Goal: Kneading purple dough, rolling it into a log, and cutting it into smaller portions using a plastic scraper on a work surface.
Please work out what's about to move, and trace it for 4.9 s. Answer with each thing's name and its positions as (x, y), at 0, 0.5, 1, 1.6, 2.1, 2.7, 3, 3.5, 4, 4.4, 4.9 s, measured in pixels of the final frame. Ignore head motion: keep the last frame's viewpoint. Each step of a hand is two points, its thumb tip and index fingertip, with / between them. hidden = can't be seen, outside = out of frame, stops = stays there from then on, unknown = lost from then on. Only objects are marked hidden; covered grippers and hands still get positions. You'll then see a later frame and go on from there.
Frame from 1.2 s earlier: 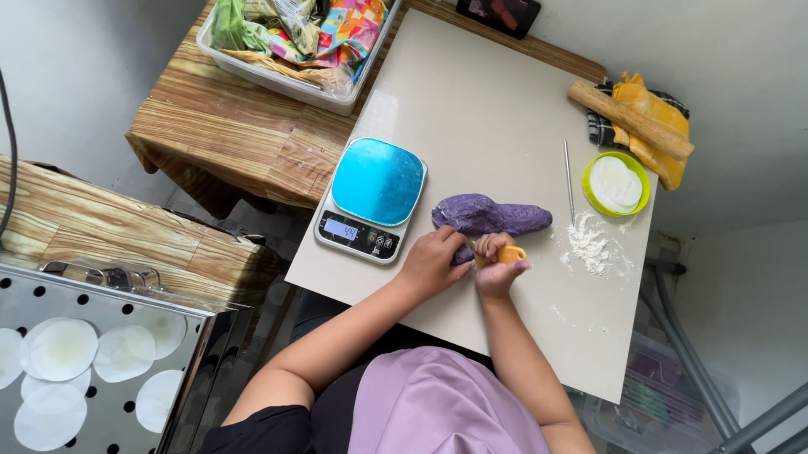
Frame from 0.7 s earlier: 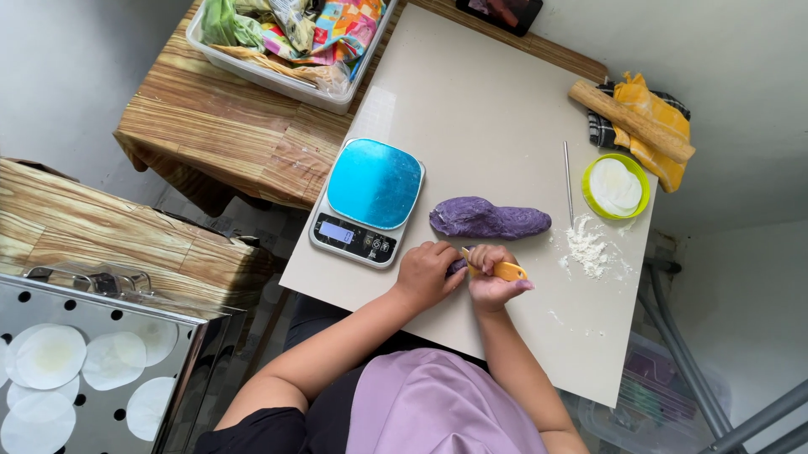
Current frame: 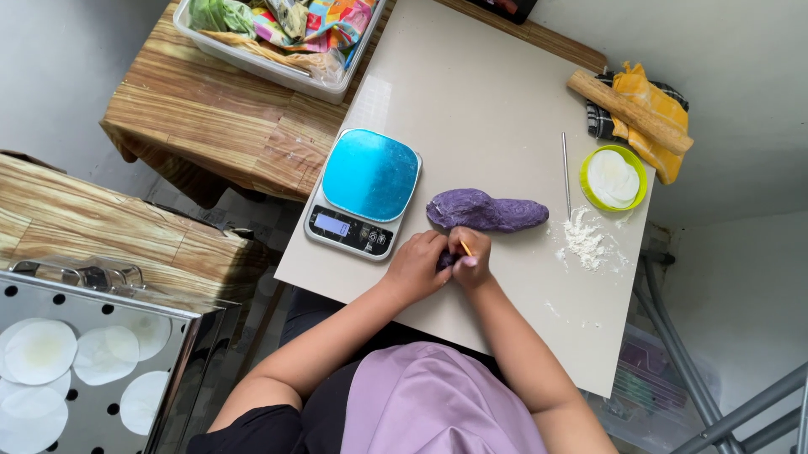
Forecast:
orange plastic dough scraper: (466, 248) (466, 245) (464, 245) (466, 246) (465, 245) (467, 244) (474, 241) (476, 238) (505, 254) (499, 252) (482, 239)
small purple dough ball: (446, 259) (384, 189) (370, 179) (370, 179) (370, 179) (378, 157) (412, 49) stops
left hand: (448, 270)/(444, 251) (390, 199)/(382, 183) (443, 246)/(450, 215) (451, 259)/(456, 220) (450, 259)/(456, 221) (391, 170)/(379, 152) (421, 58)/(412, 41) (448, 68)/(432, 36) (467, 220)/(454, 190) (446, 240)/(451, 227) (450, 249)/(445, 241)
right hand: (477, 268)/(452, 254) (472, 264)/(452, 249) (467, 264)/(450, 246) (472, 266)/(453, 250) (471, 266)/(451, 249) (474, 262)/(455, 250) (482, 252)/(461, 246) (487, 249)/(462, 244) (539, 272)/(486, 259) (546, 258)/(505, 258) (526, 237)/(483, 246)

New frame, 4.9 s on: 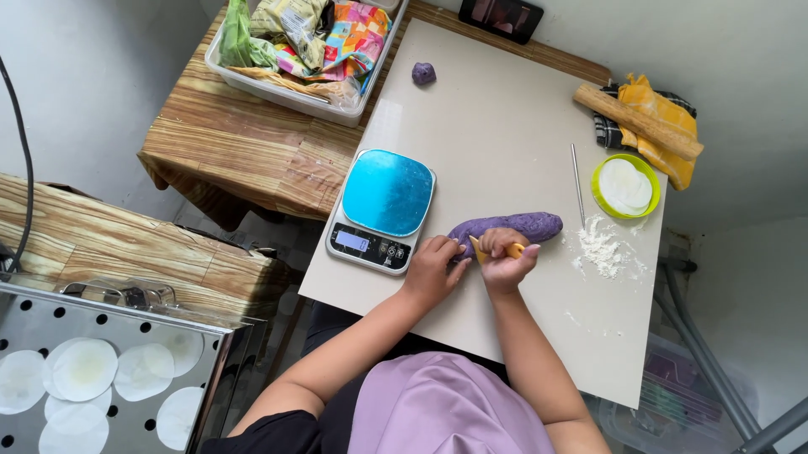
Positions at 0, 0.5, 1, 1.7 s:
orange plastic dough scraper: (497, 250) (485, 242) (496, 255) (478, 235)
right hand: (541, 246)/(499, 256) (504, 233)/(473, 255) (546, 244)/(507, 261) (511, 215)/(484, 243)

